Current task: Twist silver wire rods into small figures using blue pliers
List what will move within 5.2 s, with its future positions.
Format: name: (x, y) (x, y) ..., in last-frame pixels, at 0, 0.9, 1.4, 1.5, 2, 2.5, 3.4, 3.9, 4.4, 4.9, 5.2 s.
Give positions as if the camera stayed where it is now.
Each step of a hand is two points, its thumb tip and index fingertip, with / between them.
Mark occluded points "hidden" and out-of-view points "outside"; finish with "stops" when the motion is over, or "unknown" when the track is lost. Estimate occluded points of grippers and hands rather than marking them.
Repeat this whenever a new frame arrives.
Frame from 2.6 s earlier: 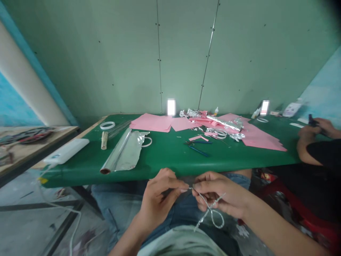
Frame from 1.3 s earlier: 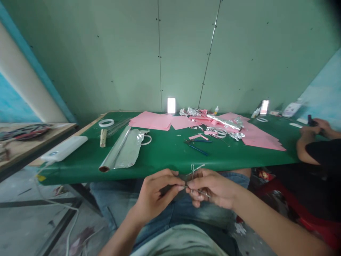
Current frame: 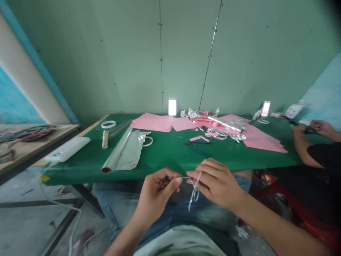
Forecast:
twisted silver wire figure: (194, 188) (192, 190) (193, 189) (194, 188) (186, 168) (206, 203) (191, 166) (195, 188) (193, 191) (195, 171) (190, 167)
left hand: (181, 178)/(180, 182) (180, 180)/(181, 182) (180, 177)/(180, 182) (180, 180)/(180, 184) (175, 174)/(175, 179) (179, 185)/(184, 187) (177, 176)/(179, 179) (180, 178)/(179, 182) (177, 177)/(178, 181) (179, 180)/(179, 181) (178, 174)/(175, 178)
right hand: (192, 179)/(187, 178) (187, 177)/(190, 184) (193, 180)/(184, 177) (189, 180)/(187, 183) (193, 180)/(190, 166) (189, 184)/(193, 195) (188, 178)/(191, 182) (185, 175)/(189, 184) (192, 180)/(186, 177) (187, 181)/(187, 186) (194, 175)/(187, 171)

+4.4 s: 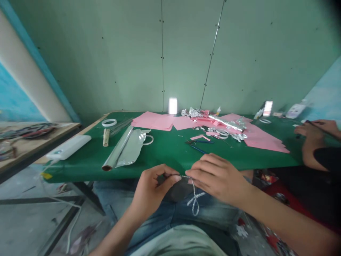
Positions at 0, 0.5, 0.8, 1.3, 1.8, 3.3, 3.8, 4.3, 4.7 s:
twisted silver wire figure: (194, 191) (196, 171) (190, 166) (198, 200) (196, 189) (173, 175) (157, 163) (156, 164) (161, 171)
left hand: (178, 176)/(178, 180) (180, 179)/(180, 180) (178, 173)/(175, 177) (181, 178)/(179, 180) (181, 175)/(178, 178) (183, 175)/(186, 178) (174, 162)/(176, 165) (172, 163)/(174, 169) (177, 170)/(178, 179)
right hand: (193, 179)/(187, 176) (188, 180)/(187, 185) (195, 174)/(188, 170) (186, 178)/(186, 192) (189, 180)/(186, 184) (178, 176)/(175, 198) (193, 149)/(195, 139) (194, 146)/(195, 140) (198, 171)/(194, 154)

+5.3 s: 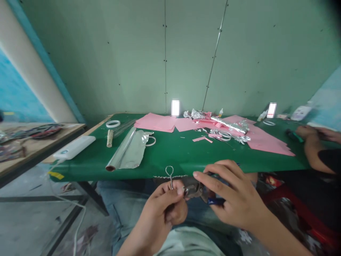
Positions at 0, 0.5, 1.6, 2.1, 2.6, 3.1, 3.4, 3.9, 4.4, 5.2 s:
twisted silver wire figure: (172, 182) (171, 185) (177, 188) (181, 193) (183, 193) (181, 193) (188, 196) (185, 193) (175, 187) (166, 197)
blue-handled pliers: (207, 193) (208, 194) (212, 195) (211, 196) (211, 197) (209, 198) (210, 196) (209, 197) (211, 202) (201, 208)
left hand: (183, 187)/(181, 200) (188, 189)/(183, 202) (190, 194)/(187, 207) (194, 202)/(185, 219) (191, 204)/(193, 217) (193, 202)/(189, 216) (194, 209)/(194, 222) (196, 206)/(193, 219) (194, 197)/(187, 211) (186, 196)/(186, 207)
right hand: (216, 189)/(195, 176) (222, 192)/(199, 180) (218, 192)/(197, 180) (217, 187)/(197, 186) (216, 187)/(197, 188) (219, 186)/(198, 187) (220, 185)/(200, 191) (222, 186)/(202, 189) (222, 197)/(200, 190) (193, 218)/(182, 192)

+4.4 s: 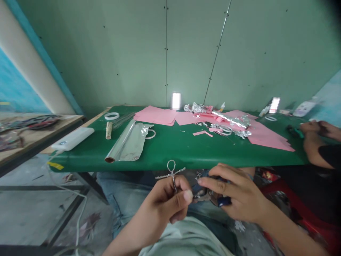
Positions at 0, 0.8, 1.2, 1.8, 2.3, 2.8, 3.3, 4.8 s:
twisted silver wire figure: (174, 178) (165, 189) (166, 187) (169, 181) (176, 190) (176, 188) (176, 191) (175, 176)
blue-handled pliers: (212, 194) (200, 200) (199, 198) (202, 200) (208, 197) (209, 198) (205, 194) (202, 191)
left hand: (192, 188)/(185, 202) (185, 188)/(184, 198) (186, 187)/(185, 200) (188, 181)/(183, 196) (191, 197)/(185, 214) (190, 195)/(186, 206) (182, 175)/(175, 192) (178, 170)/(178, 177)
right hand: (220, 189)/(199, 182) (191, 209)/(181, 184) (189, 200)/(184, 186) (194, 205)/(184, 186) (216, 193)/(193, 185) (215, 195)/(197, 188) (209, 188)/(190, 189) (200, 191)/(190, 179)

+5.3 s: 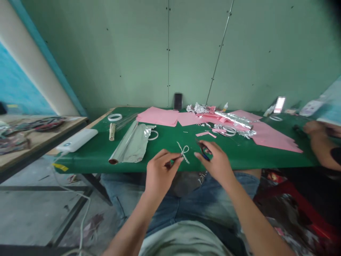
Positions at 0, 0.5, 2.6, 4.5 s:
twisted silver wire figure: (182, 154) (185, 131) (186, 134) (186, 135)
blue-handled pliers: (205, 151) (211, 136) stops
left hand: (182, 158)/(183, 158) (184, 135)/(185, 135) unknown
right hand: (196, 153)/(198, 144) (188, 132)/(189, 128) (188, 133)/(187, 130) (188, 133)/(187, 131)

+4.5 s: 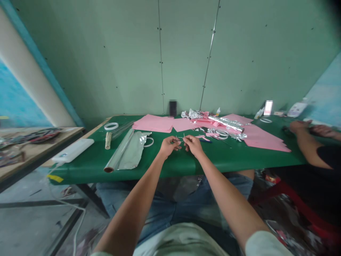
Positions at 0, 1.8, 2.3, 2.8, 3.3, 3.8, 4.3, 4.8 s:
twisted silver wire figure: (181, 140) (180, 138) (180, 138) (181, 138) (182, 152) (182, 166) (183, 172) (180, 188)

